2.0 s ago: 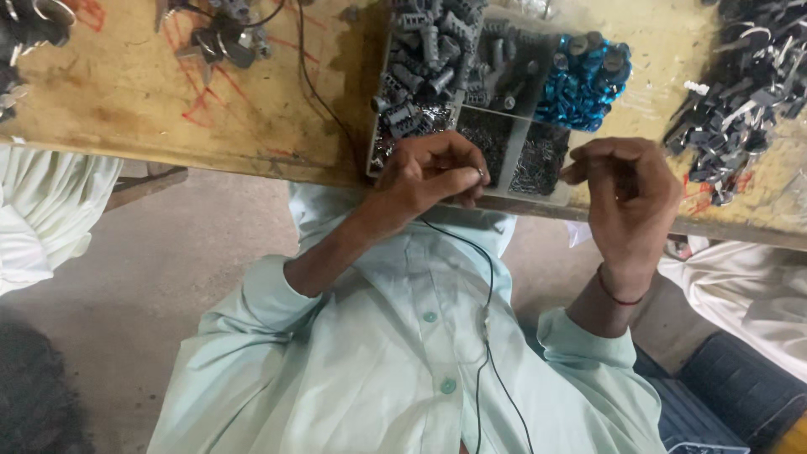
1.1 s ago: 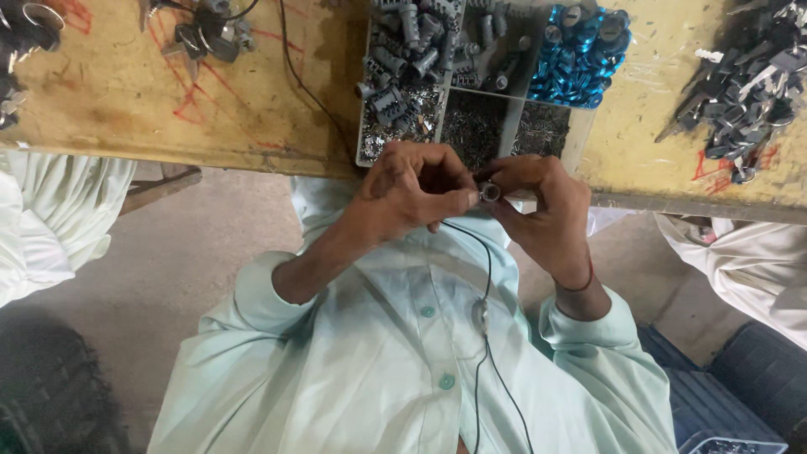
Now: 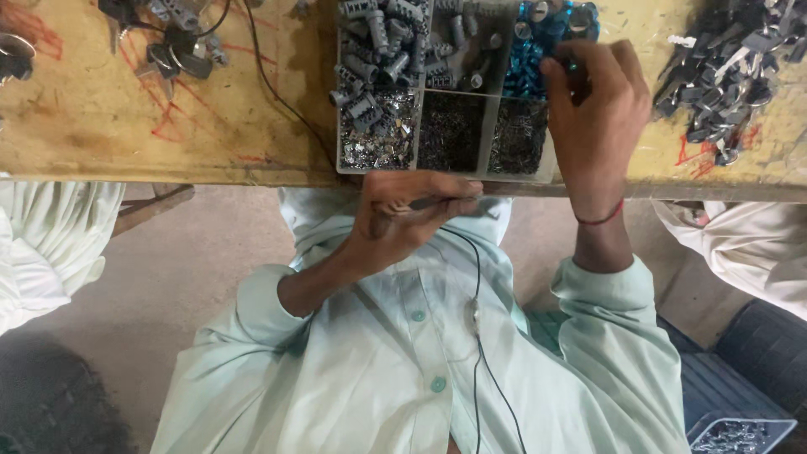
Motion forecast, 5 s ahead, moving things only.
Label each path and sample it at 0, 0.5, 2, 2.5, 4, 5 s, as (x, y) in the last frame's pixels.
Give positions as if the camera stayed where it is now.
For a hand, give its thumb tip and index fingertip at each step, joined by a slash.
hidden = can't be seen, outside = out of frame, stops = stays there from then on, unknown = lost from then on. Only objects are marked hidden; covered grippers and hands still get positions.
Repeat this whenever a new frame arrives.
gray lock cylinder: (484, 204) (483, 179) (479, 146) (484, 153) (521, 181) (484, 169)
shiny blue lock cap: hidden hidden hidden outside (529, 182) (495, 169)
left hand: (467, 202)/(470, 188) (482, 194)/(484, 181) (472, 166)/(475, 151) (478, 169)/(483, 156) (501, 197)/(514, 181) (487, 179)/(498, 157)
right hand: (563, 73)/(568, 71) (571, 71)/(579, 76) outside (642, 20)/outside (537, 194)/(531, 172) (721, 65)/(744, 45)

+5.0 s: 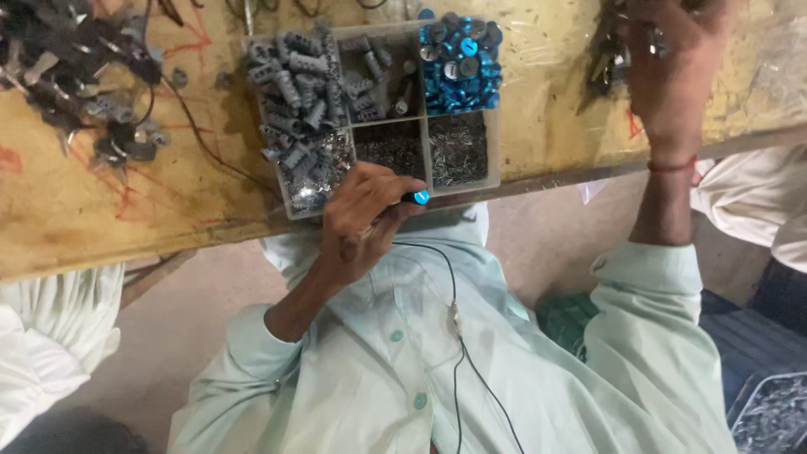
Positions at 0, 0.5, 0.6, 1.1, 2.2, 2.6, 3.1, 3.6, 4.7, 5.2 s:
gray lock cylinder: (411, 198) (484, 175) (480, 178) hidden (535, 77) (515, 230) (462, 227) (468, 230) (542, 74) (542, 74)
shiny blue lock cap: (421, 197) (489, 172) (483, 176) hidden hidden hidden (472, 226) (475, 225) (544, 86) (544, 86)
pair of black-headed keys on a ring: (646, 44) (515, 181) (527, 177) hidden (556, 98) (527, 230) (485, 237) (487, 227) (544, 118) (532, 110)
left hand: (419, 206)/(418, 186) (454, 214)/(464, 183) (444, 217)/(455, 183) (449, 251)/(457, 228) (365, 208)/(359, 191) (482, 233)/(505, 205) (460, 255)/(469, 229) (459, 258)/(462, 220) (332, 200)/(327, 188) (323, 192)/(310, 189)
right hand: (630, 44)/(642, 23) (514, 176)/(521, 160) (512, 173)/(518, 155) (486, 225)/(458, 181) (550, 107)/(550, 64) (529, 236)/(515, 178) (494, 235)/(478, 214) (494, 234)/(493, 175) (514, 131)/(515, 104) (405, 171)/(408, 158)

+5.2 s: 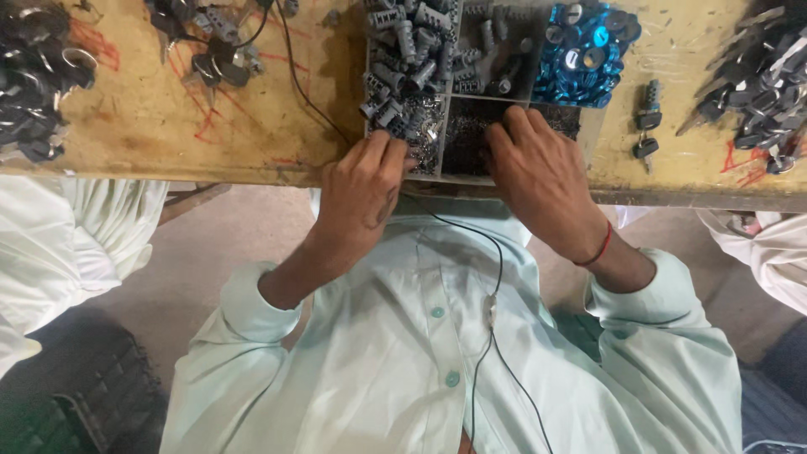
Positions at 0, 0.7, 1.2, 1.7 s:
left hand: (409, 164)/(398, 158) (416, 171)/(421, 153) (409, 166)/(419, 144) (493, 194)/(503, 174)
right hand: (490, 160)/(499, 149) (494, 147)/(502, 134) (500, 155)/(505, 150) (515, 182)/(517, 180)

